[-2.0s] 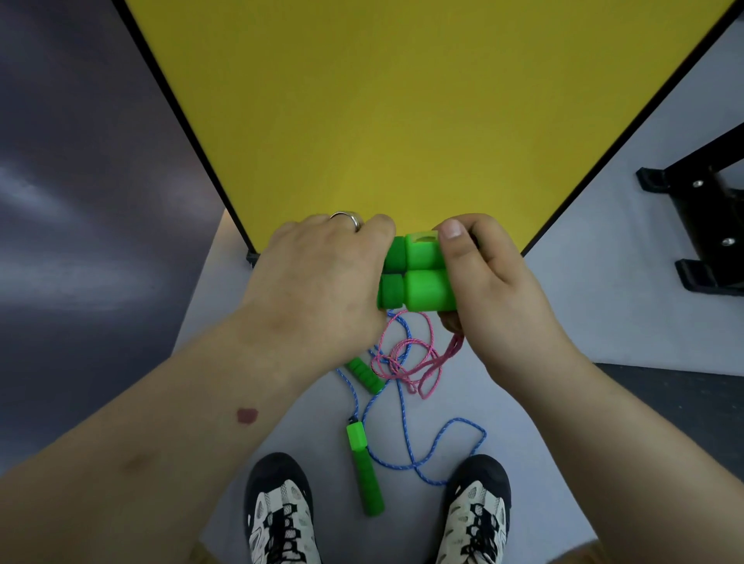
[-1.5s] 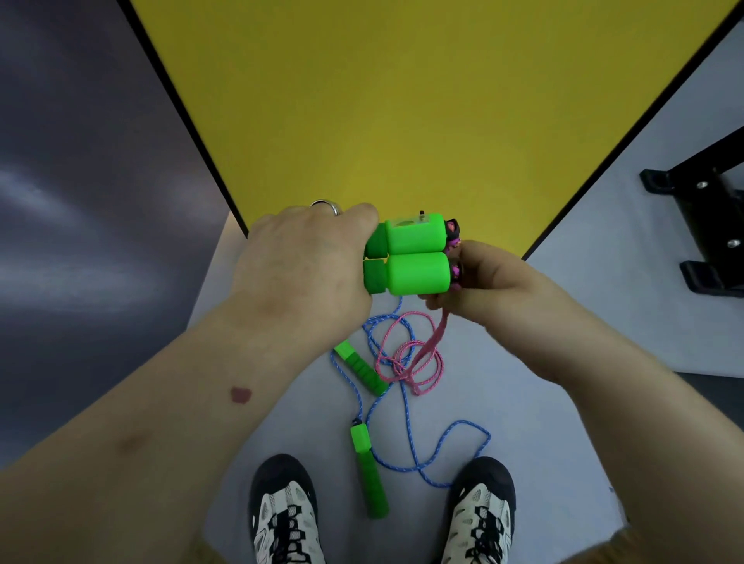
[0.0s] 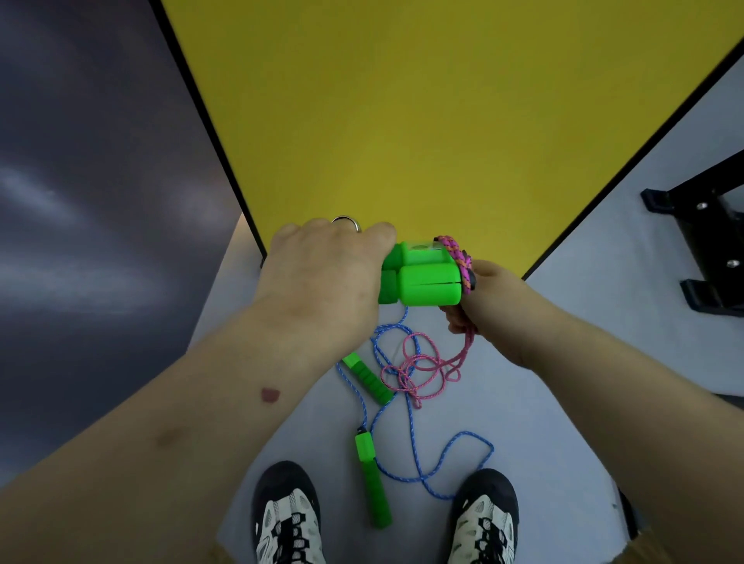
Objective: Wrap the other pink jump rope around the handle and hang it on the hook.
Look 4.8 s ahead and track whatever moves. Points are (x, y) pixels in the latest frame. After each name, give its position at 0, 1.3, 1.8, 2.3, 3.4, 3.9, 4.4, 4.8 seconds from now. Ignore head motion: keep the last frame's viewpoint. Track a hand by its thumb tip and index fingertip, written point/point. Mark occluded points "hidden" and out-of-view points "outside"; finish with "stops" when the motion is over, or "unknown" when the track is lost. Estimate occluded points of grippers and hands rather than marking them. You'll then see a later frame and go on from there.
pink jump rope with green handles: (418, 274) (429, 274) (408, 250) (430, 256) (420, 283) (432, 268) (408, 227) (401, 241)
left hand: (350, 280)/(373, 256) (346, 276)/(384, 249) (326, 265)/(358, 231) (353, 272)/(375, 238) (350, 280)/(371, 261) (352, 270)/(370, 250) (334, 253)/(347, 225) (342, 264)/(357, 241)
right hand: (439, 281)/(440, 298) (427, 217)/(439, 231) (408, 284)/(420, 297) (444, 251)/(442, 284) (429, 243)/(410, 241) (423, 222)/(428, 233) (411, 282)/(405, 324) (404, 254)/(417, 280)

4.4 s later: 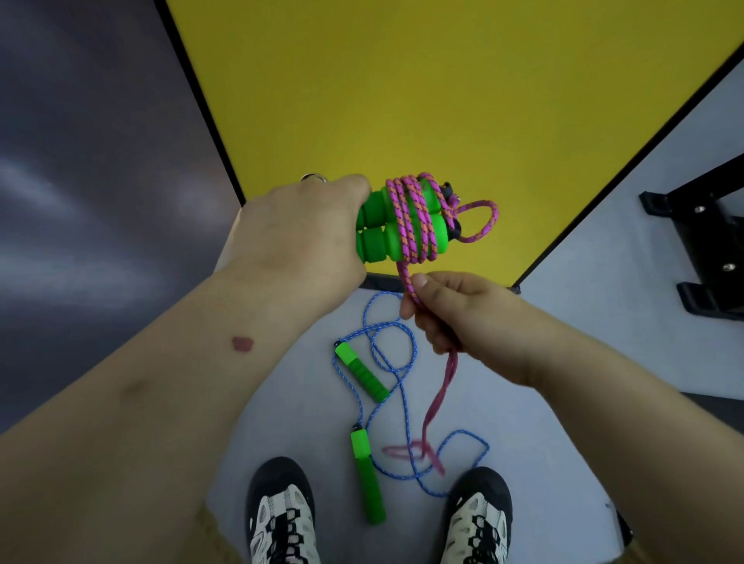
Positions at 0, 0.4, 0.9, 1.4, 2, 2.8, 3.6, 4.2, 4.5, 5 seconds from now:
pink jump rope with green handles: (409, 222) (402, 236) (426, 269) (425, 241) (410, 233) (419, 280) (398, 230) (391, 246) (418, 279) (415, 189)
left hand: (334, 248)/(348, 219) (342, 259)/(357, 236) (350, 267)/(373, 245) (348, 253)/(362, 227) (365, 261)/(360, 237) (355, 274)/(374, 252) (389, 282)/(359, 226) (361, 296)/(359, 237) (350, 292)/(366, 253) (395, 271)/(375, 207)
right hand: (411, 278)/(404, 320) (405, 249)/(417, 275) (400, 198)/(420, 202) (409, 285)/(409, 303) (382, 287)/(423, 311) (404, 217)/(418, 219) (383, 301)/(399, 315) (387, 293)/(382, 304) (396, 222)/(408, 223) (400, 261)/(409, 274)

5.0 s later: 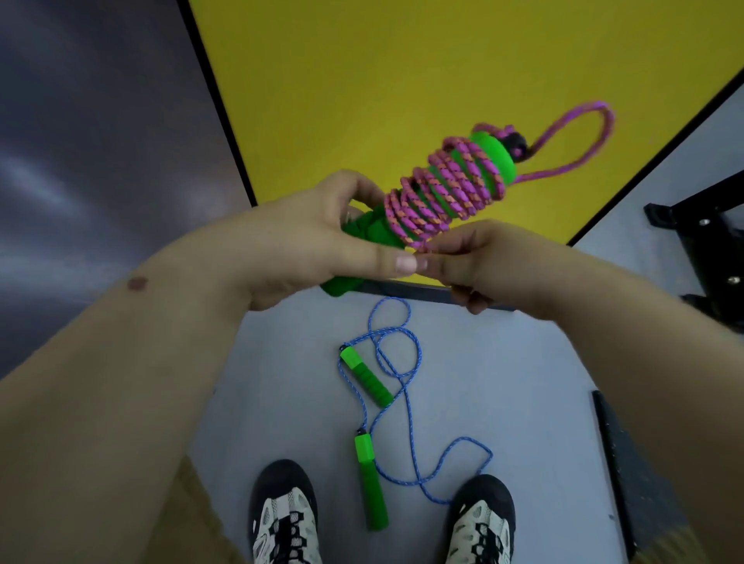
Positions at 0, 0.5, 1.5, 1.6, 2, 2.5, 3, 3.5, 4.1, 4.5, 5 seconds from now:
pink jump rope with green handles: (432, 198) (405, 182) (368, 164) (358, 165) (359, 138) (409, 173) (399, 220) (427, 235) outside hidden hidden
left hand: (415, 277)/(393, 215) (406, 182)/(402, 243) (399, 155)/(400, 196) (395, 162)/(392, 202) (407, 190)/(355, 172) (423, 213)/(399, 198) (417, 184)/(409, 170) (444, 220)/(432, 162) outside unknown
right hand: (415, 267)/(423, 280) (404, 255)/(409, 262) (416, 246)/(417, 250) (419, 244)/(414, 248) (413, 233)/(412, 239) (422, 227)/(402, 235) (406, 271)/(400, 249) (467, 122)/(447, 142) outside unknown

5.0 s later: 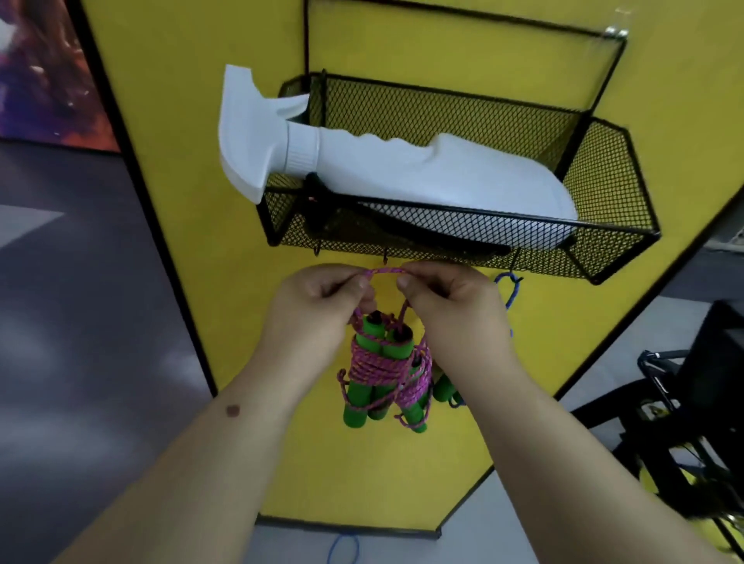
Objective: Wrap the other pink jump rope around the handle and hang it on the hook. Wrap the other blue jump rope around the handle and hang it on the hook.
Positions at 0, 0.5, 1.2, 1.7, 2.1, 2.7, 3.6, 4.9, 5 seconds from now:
pink jump rope with green handles: (379, 364) (371, 352) (369, 351) hidden hidden hidden hidden hidden hidden
blue jump rope with green handles: (343, 549) (343, 549) (343, 549) (343, 549) (343, 549) outside outside outside outside
left hand: (363, 277)/(381, 275) (365, 267)/(378, 264) (336, 447)/(334, 415) outside/(327, 526) outside outside outside outside outside
right hand: (405, 275)/(399, 274) (392, 267)/(387, 268) (389, 468)/(394, 432) outside/(360, 538) outside outside outside outside outside

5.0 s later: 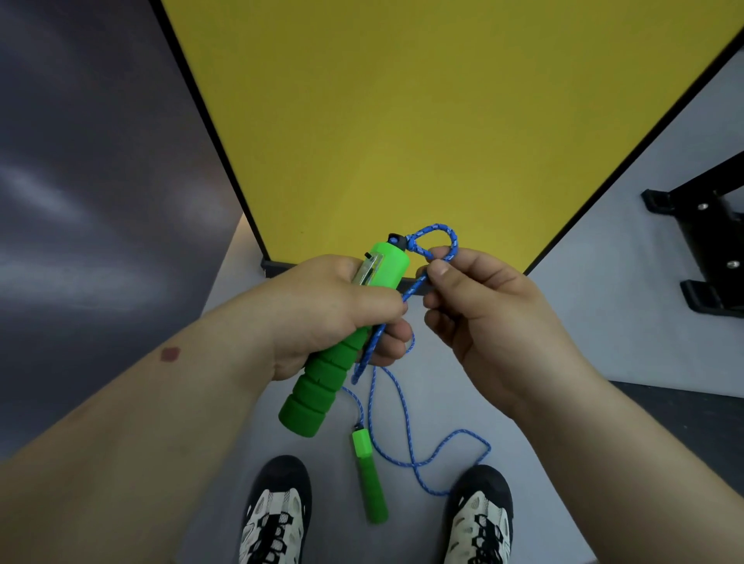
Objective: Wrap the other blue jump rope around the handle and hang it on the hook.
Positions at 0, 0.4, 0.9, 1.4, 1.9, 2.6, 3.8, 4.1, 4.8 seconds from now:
blue jump rope with green handles: (355, 330) (358, 328) (361, 330) (378, 338) (391, 294) stops
left hand: (398, 313)/(401, 311) (402, 307)/(414, 311) (412, 305)/(411, 308) (431, 334)/(434, 331) (423, 315)/(421, 321) (431, 317)/(436, 323) (433, 329)/(435, 320) (427, 324)/(435, 323) (424, 323)/(437, 322)
right hand: (430, 269)/(422, 259) (421, 277)/(409, 272) (448, 256)/(438, 255) (429, 262)/(409, 286) (428, 277)/(423, 273) (435, 270)/(430, 267) (455, 254)/(451, 253) (441, 261)/(430, 267) (429, 278)/(427, 288)

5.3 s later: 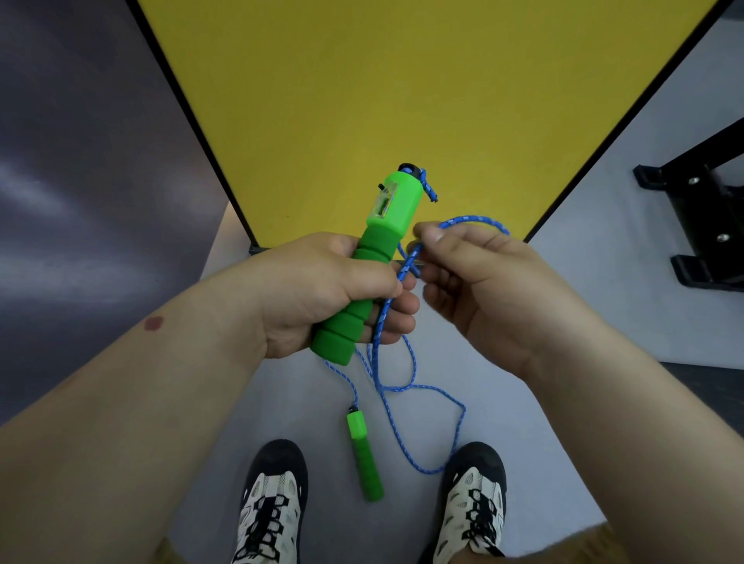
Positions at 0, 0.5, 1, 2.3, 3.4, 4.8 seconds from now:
right hand: (425, 236)/(415, 242) (445, 220)/(437, 224) (449, 222)/(444, 218) (430, 230)/(433, 239) (446, 221)/(446, 221) (413, 253)/(412, 253)

